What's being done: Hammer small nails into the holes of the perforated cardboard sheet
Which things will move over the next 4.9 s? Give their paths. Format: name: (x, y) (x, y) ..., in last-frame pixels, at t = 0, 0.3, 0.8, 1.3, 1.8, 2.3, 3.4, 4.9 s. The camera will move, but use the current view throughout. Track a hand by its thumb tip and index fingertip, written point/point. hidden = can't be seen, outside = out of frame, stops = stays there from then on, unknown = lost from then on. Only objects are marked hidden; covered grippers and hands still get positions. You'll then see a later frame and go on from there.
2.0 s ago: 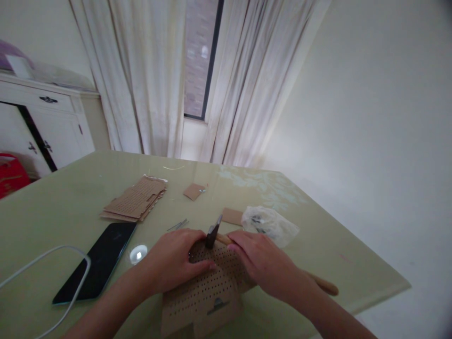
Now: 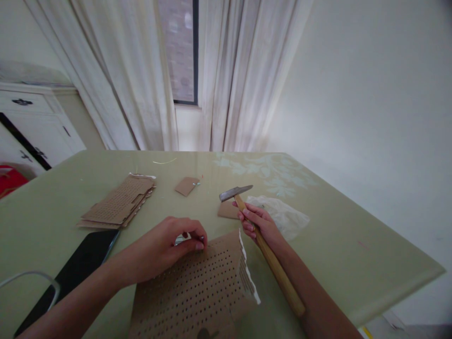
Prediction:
wooden-handled hammer: (242, 205) (242, 205) (239, 230) (230, 232) (231, 235) (218, 249) (250, 202) (246, 204)
perforated cardboard sheet: (194, 287) (194, 287) (197, 288) (199, 287) (201, 287) (203, 289) (197, 285) (196, 287)
small metal nail: hidden hidden hidden hidden hidden hidden (175, 221) (210, 243)
left hand: (204, 242)/(205, 250) (203, 243)/(205, 250) (204, 246)/(206, 249) (205, 250)/(205, 254) (204, 266)/(204, 250) (203, 265)/(203, 255) (171, 219)/(170, 223) (210, 245)/(208, 250)
right hand: (242, 211)/(235, 205) (242, 211)/(235, 206) (246, 237)/(237, 238) (239, 244)/(222, 235) (240, 247)/(222, 234) (233, 257)/(217, 250) (250, 207)/(244, 201) (247, 211)/(240, 205)

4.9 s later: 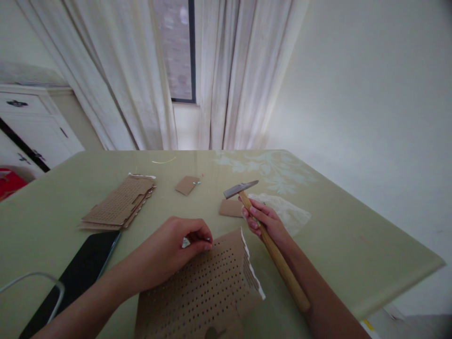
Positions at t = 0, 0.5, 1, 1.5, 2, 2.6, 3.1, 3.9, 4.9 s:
wooden-handled hammer: (247, 202) (242, 225) (236, 237) (224, 250) (244, 198) (248, 201) (248, 203) (249, 201) (234, 238)
small metal nail: hidden hidden hidden hidden hidden (178, 214) (215, 242) stops
left hand: (212, 245)/(210, 250) (213, 247)/(213, 250) (212, 249)/(211, 251) (216, 271)/(211, 256) (178, 215)/(180, 215) (176, 215)/(176, 219) (213, 244)/(212, 246) (216, 245)/(216, 250) (214, 249)/(216, 253)
right hand: (249, 209)/(242, 203) (255, 240)/(231, 216) (252, 256)/(226, 229) (245, 263)/(223, 240) (246, 205)/(240, 198) (250, 206)/(245, 199) (250, 208)/(245, 201) (252, 209)/(245, 199) (259, 252)/(232, 225)

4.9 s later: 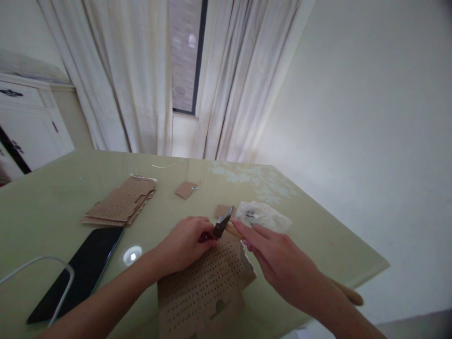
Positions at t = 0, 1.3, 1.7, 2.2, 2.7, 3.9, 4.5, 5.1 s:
wooden-handled hammer: (234, 230) (245, 229) (247, 223) (244, 219) (236, 227) (243, 228) (233, 227) (238, 223)
perforated cardboard sheet: (203, 282) (207, 278) (208, 272) (207, 275) (207, 278) (207, 273) stops
left hand: (214, 243)/(216, 246) (213, 241)/(214, 246) (214, 236)/(214, 240) (213, 238)/(214, 241) (213, 241)/(213, 243) (213, 234)/(211, 242) stops
right hand: (254, 240)/(233, 220) (236, 243)/(241, 235) (233, 235)/(242, 233) (248, 225)/(247, 236) (243, 233)/(238, 235) (235, 234)/(241, 235) (238, 232)/(243, 242) (240, 228)/(243, 239)

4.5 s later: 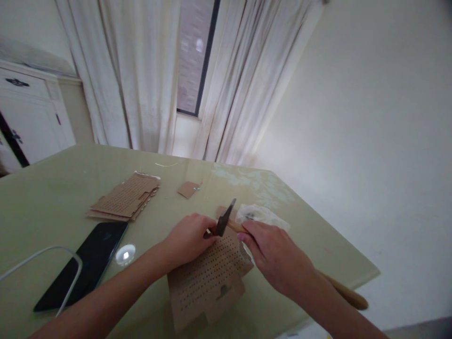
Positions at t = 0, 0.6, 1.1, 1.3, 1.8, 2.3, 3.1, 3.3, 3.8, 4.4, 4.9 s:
wooden-handled hammer: (237, 227) (241, 223) (246, 219) (238, 226) (244, 223) (250, 230) (250, 232) (249, 233) (250, 231) (249, 199) (238, 206)
small metal nail: (217, 234) (218, 229) (219, 230) (217, 233) (218, 231) (217, 233) (215, 232) (212, 232) (210, 229) (209, 222) (219, 238)
left hand: (216, 237)/(218, 239) (215, 235)/(214, 237) (215, 237)/(215, 241) (216, 238)/(217, 241) (215, 238)/(216, 241) (218, 264)/(212, 244) (214, 233)/(212, 235) (212, 234)/(211, 236) (208, 225)/(207, 233) (210, 221)/(207, 228) (217, 236)/(216, 244)
right hand: (242, 232)/(245, 241) (243, 228)/(246, 239) (246, 226)/(249, 237) (243, 233)/(246, 244) (245, 230)/(248, 240) (238, 244)/(247, 242) (237, 245)/(246, 244) (237, 244)/(246, 245) (237, 241)/(245, 243) (248, 203)/(243, 203) (237, 210)/(232, 208)

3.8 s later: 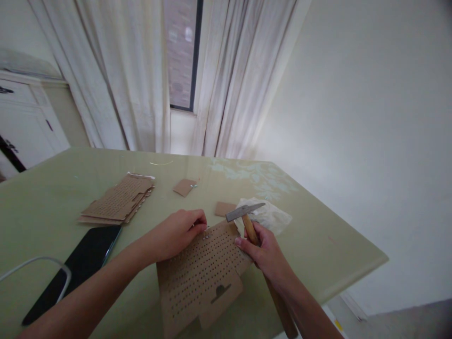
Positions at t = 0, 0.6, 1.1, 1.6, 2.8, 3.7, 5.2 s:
wooden-handled hammer: (249, 227) (246, 194) (235, 202) (236, 201) (244, 224) (246, 227) (256, 231)
perforated cardboard sheet: (202, 272) (203, 269) (207, 271) (205, 273) (203, 284) stops
small metal nail: (206, 228) (205, 221) (217, 233) (220, 235) (220, 241) (217, 239) (214, 238)
left hand: (204, 224)/(203, 232) (205, 219)/(202, 227) (213, 235)/(213, 244) (214, 242)/(215, 249) (217, 245)/(219, 252) (219, 245)/(219, 245) (211, 261)/(213, 248)
right hand: (235, 239)/(244, 239) (244, 198)/(240, 198) (235, 206)/(230, 204) (235, 205)/(230, 201) (252, 235)/(237, 224) (253, 240)/(242, 229) (242, 247)/(250, 244)

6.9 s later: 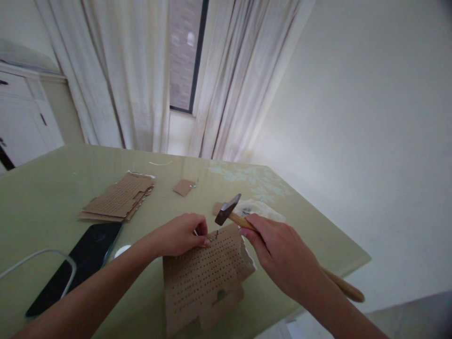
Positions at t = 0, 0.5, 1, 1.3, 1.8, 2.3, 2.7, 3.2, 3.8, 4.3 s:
wooden-handled hammer: (239, 220) (244, 220) (233, 220) (235, 220) (236, 227) (240, 197) (236, 203) stops
perforated cardboard sheet: (206, 274) (204, 269) stops
small metal nail: hidden hidden hidden hidden hidden (180, 230) (182, 232) (196, 207) (216, 232) (217, 232)
left hand: (209, 242)/(204, 239) (209, 238)/(206, 236) (209, 236)/(207, 237) (209, 237)/(207, 237) (210, 236)/(207, 237) (196, 219)/(195, 219) (179, 230)/(180, 232) (198, 211)/(196, 211) (218, 230)/(217, 236) (217, 230)/(218, 235)
right hand: (242, 229)/(246, 237) (244, 226)/(247, 234) (238, 223)/(240, 229) (238, 227)/(241, 235) (237, 234)/(239, 241) (239, 203)/(233, 202) (238, 206)/(231, 204) stops

